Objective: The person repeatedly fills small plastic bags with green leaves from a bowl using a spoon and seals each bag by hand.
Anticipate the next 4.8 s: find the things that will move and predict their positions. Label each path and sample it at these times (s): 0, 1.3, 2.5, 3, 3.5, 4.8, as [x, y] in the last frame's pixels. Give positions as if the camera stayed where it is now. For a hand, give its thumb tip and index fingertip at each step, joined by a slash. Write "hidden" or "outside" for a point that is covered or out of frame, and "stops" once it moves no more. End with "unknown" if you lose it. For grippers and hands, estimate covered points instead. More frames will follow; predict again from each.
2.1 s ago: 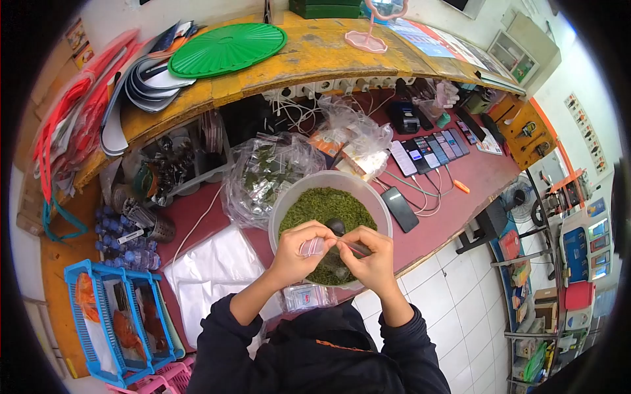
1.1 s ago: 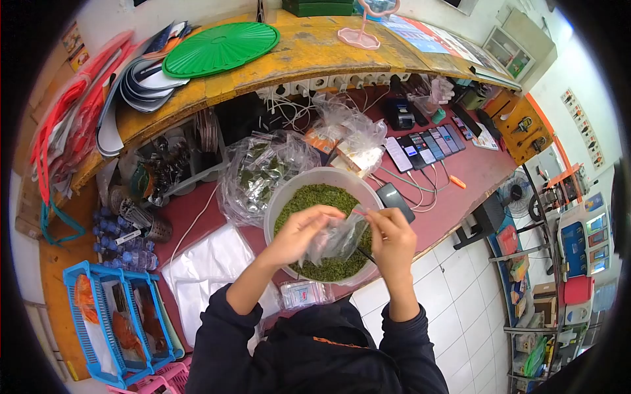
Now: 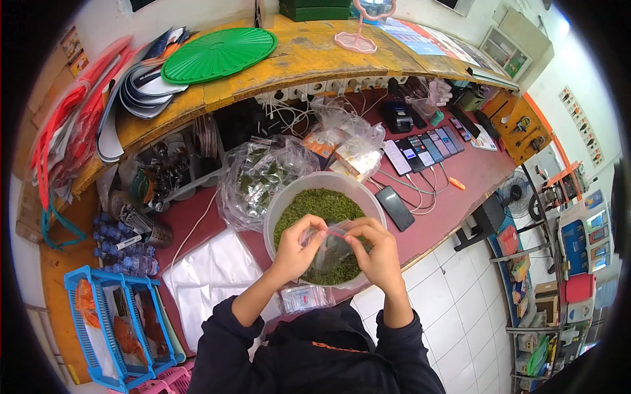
black long-handled spoon: [346, 242] [346, 242] [345, 238] [352, 246] [380, 231] [348, 243]
small bunch of empty zip bags: [309, 236] [317, 253] hidden hidden hidden [291, 236]
small clear zip bag: [333, 250] [341, 240] [298, 227] [283, 219] [311, 222] [329, 247]
left hand: [324, 235]/[325, 231] [341, 249]/[335, 255] [304, 241]/[298, 212] [297, 236]/[281, 200] [322, 237]/[311, 207] [318, 234]/[321, 231]
right hand: [349, 238]/[351, 237] [338, 254]/[347, 261] [354, 243]/[350, 241] [344, 249]/[345, 246] [377, 235]/[380, 232] [341, 237]/[341, 236]

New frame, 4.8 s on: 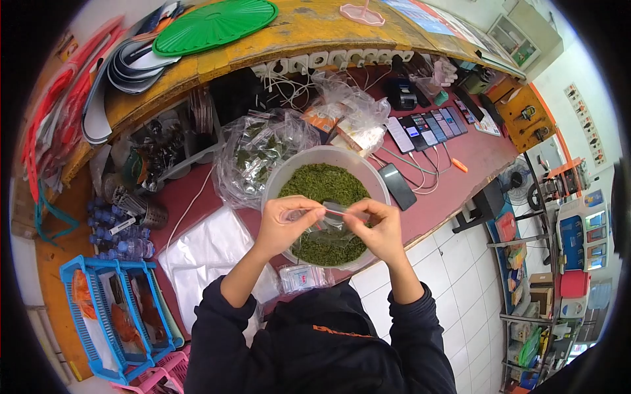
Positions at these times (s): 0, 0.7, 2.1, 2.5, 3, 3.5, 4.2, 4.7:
black long-handled spoon: [350, 221] [350, 221] [350, 221] [350, 222] [348, 224] [357, 210] [355, 222] [371, 212]
small bunch of empty zip bags: [291, 215] hidden [316, 222] [292, 207] [259, 185] hidden hidden hidden
small clear zip bag: [332, 227] [269, 145] hidden hidden hidden hidden hidden hidden
small clear zip bag: hidden hidden [344, 228] [313, 202] [297, 190] [317, 190] [304, 178] [292, 187]
left hand: [320, 212]/[324, 209] [275, 151]/[278, 139] [328, 235]/[328, 206] [315, 216]/[311, 192] [282, 184]/[276, 175] [320, 195]/[318, 176] [317, 193]/[305, 159] [306, 201]/[291, 168]
right hand: [345, 216]/[346, 215] [351, 204]/[355, 195] [365, 237]/[364, 223] [352, 233]/[352, 223] [345, 226]/[344, 224] [321, 192]/[333, 192] [348, 217]/[346, 208] [359, 214]/[356, 207]

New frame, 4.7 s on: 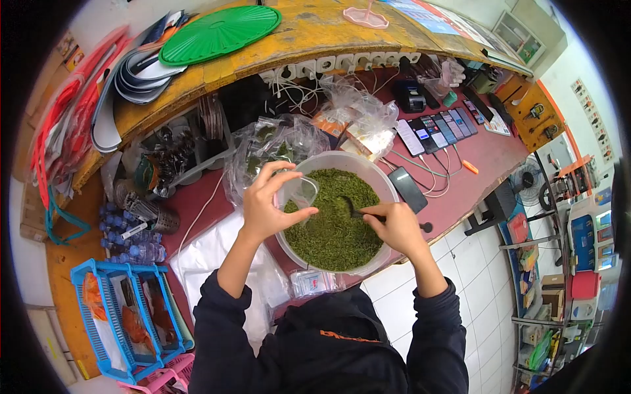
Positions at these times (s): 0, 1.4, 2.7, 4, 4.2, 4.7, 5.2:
black long-handled spoon: [380, 217] hidden [406, 239] [385, 227] [376, 226] [352, 222] [357, 226]
small bunch of empty zip bags: hidden [296, 203] hidden hidden hidden [273, 209] hidden
small clear zip bag: [300, 193] [333, 218] hidden hidden hidden hidden hidden
small clear zip bag: hidden hidden [354, 210] [353, 224] [309, 210] [292, 196] [300, 195]
left hand: [314, 208]/[299, 175] [325, 203]/[327, 200] [361, 227]/[358, 218] [365, 233]/[366, 210] [319, 225]/[311, 186] [304, 212]/[285, 172] [313, 213]/[296, 177]
right hand: [368, 219]/[365, 212] [354, 211]/[355, 206] [381, 220]/[385, 223] [361, 211]/[365, 207] [357, 236]/[359, 237] [347, 222]/[348, 220] [344, 229]/[347, 227]

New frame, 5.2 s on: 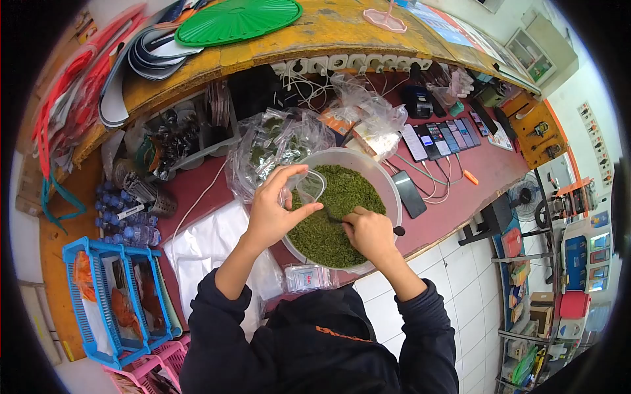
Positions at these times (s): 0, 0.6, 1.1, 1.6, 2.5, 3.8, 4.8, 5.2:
black long-handled spoon: [360, 224] [391, 208] [377, 216] [362, 225] [362, 225] [362, 225] hidden hidden
small clear zip bag: [308, 187] [332, 202] [334, 202] [341, 215] hidden hidden hidden hidden
small clear zip bag: hidden hidden hidden hidden [341, 212] [356, 199] [359, 228] [347, 208]
left hand: [319, 207]/[305, 168] [347, 217]/[335, 183] [347, 214]/[331, 177] [328, 205]/[331, 200] [352, 220]/[359, 198] [362, 233]/[356, 225] [342, 229]/[340, 219] [349, 221]/[352, 193]
right hand: [345, 226]/[349, 224] [388, 210]/[392, 208] [343, 210]/[345, 205] [357, 214]/[359, 211] [344, 215]/[346, 209] [359, 227]/[367, 229] [376, 233]/[380, 229] [368, 215]/[371, 205]

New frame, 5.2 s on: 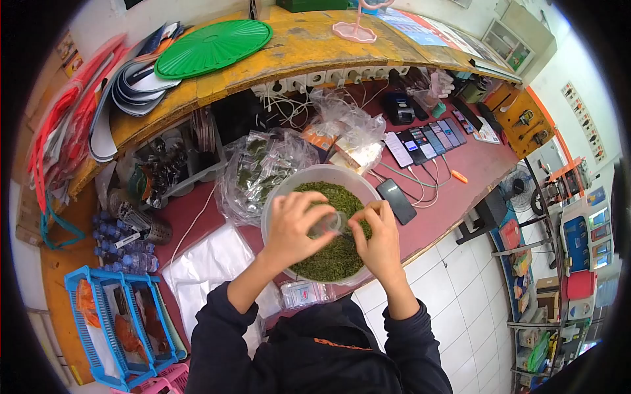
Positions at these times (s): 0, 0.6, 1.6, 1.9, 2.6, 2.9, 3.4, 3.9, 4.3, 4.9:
black long-handled spoon: hidden [342, 246] [375, 218] [370, 243] [353, 237] stops
small clear zip bag: [328, 224] [277, 203] [315, 221] [317, 216] [329, 241] [324, 245] hidden hidden hidden hidden
left hand: [332, 236]/[331, 209] [291, 219]/[275, 178] [328, 232]/[317, 199] [327, 229]/[310, 196] [326, 235]/[327, 232] [307, 227]/[308, 226] [229, 171]/[216, 162] [220, 212]/[208, 207] [318, 301]/[312, 276] [321, 302]/[316, 277]
right hand: [350, 228]/[352, 218] [337, 245]/[340, 245] [372, 223]/[375, 216] [333, 226]/[335, 217] [337, 240]/[340, 236] [355, 257]/[356, 255] [377, 281]/[374, 279] [342, 292]/[343, 290] [326, 292]/[326, 287] [320, 295]/[326, 289]

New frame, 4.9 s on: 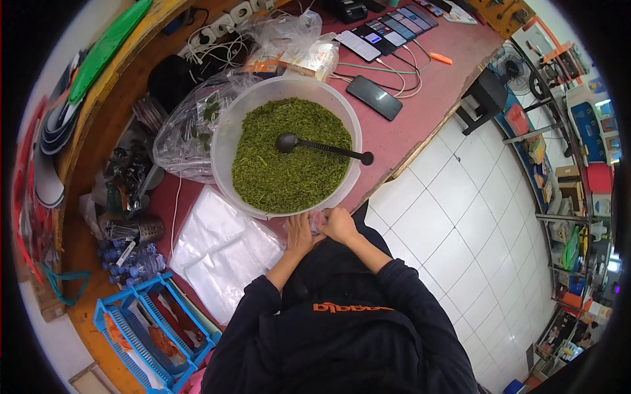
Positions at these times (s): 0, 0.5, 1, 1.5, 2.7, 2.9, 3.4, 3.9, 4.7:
pack of small zip bags: [312, 225] [329, 228] [381, 168] [379, 155] [415, 205] [398, 146] [299, 149] [207, 167] [252, 168]
clear plastic pack wrapper: hidden hidden [335, 248] hidden hidden [269, 250] stops
small clear zip bag: hidden hidden hidden hidden hidden hidden hidden [305, 100] [288, 156]
left hand: [325, 234]/[307, 207] [303, 217]/[315, 219] [322, 260]/[320, 264] [322, 240]/[324, 245] [392, 250]/[403, 173] [429, 178]/[430, 104] [314, 122]/[327, 111] [223, 141]/[230, 149] [272, 165]/[260, 162]
right hand: [316, 226]/[322, 217] [341, 228]/[340, 218] [384, 169]/[386, 172] [364, 155]/[366, 149] [429, 206]/[422, 187] [406, 163]/[404, 142] [326, 125]/[327, 116] [307, 121]/[313, 121] [304, 152]/[319, 151]

